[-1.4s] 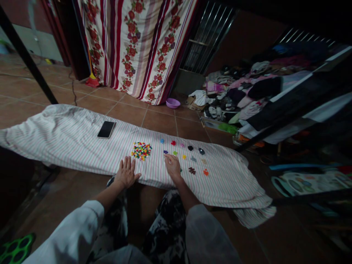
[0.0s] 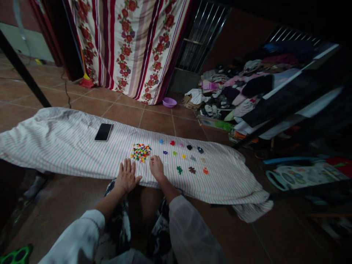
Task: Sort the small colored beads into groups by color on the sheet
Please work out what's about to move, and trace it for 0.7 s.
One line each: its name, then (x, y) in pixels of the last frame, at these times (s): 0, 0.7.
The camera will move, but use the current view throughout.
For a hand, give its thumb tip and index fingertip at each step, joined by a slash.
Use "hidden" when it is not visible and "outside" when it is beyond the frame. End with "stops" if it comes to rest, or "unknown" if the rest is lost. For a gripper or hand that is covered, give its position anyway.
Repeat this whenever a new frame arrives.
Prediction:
small white bead: (151, 158) (153, 167)
right hand: (152, 161)/(149, 160) (154, 170)/(151, 168)

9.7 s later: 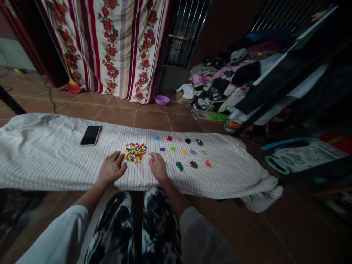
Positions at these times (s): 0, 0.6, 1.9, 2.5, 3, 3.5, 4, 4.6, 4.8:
small white bead: hidden hidden hidden hidden hidden hidden hidden (139, 153) (153, 152)
right hand: (152, 159)/(148, 155) (162, 164)/(157, 160) (163, 165)/(159, 159) (160, 163)/(158, 160) (155, 162)/(153, 159) (136, 159)/(133, 160) (135, 158)/(132, 161) (140, 155)/(137, 155) (155, 154)/(152, 152)

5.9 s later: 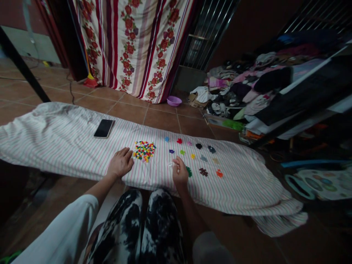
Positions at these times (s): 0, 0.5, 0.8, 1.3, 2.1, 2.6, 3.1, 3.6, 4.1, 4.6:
small white bead: hidden hidden hidden (139, 151) (160, 152) (172, 162) (169, 161) (169, 160) hidden hidden
right hand: (176, 166)/(176, 157) (153, 161)/(148, 158) (141, 156)/(138, 156) (140, 153)/(137, 155) (162, 154)/(161, 153) (176, 163)/(171, 163) (174, 161)/(168, 161) (174, 161)/(168, 160) (149, 157)/(143, 157) (135, 159)/(131, 159)

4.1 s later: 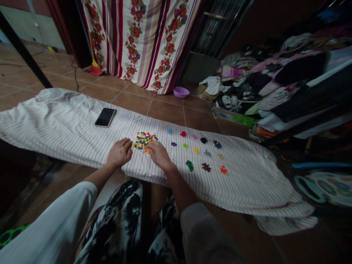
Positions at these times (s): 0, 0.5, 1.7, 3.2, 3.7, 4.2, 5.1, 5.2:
small white bead: hidden (134, 147) (170, 151) hidden hidden hidden hidden hidden
right hand: (149, 148)/(144, 148) (135, 149)/(132, 149) (174, 153)/(168, 152) (168, 156)/(167, 155) (151, 145)/(147, 144) (149, 142)/(145, 142) (148, 139)/(147, 141) (149, 140)/(148, 140)

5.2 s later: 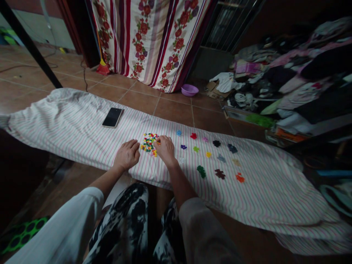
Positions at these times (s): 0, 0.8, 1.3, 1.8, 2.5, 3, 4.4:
small white bead: (155, 142) (179, 152) (180, 155) hidden hidden hidden hidden
right hand: (156, 142)/(155, 142) (181, 154)/(179, 152) (183, 157)/(179, 157) (179, 163)/(178, 155) (179, 161)/(178, 155) (163, 147)/(158, 147) (151, 142)/(149, 140)

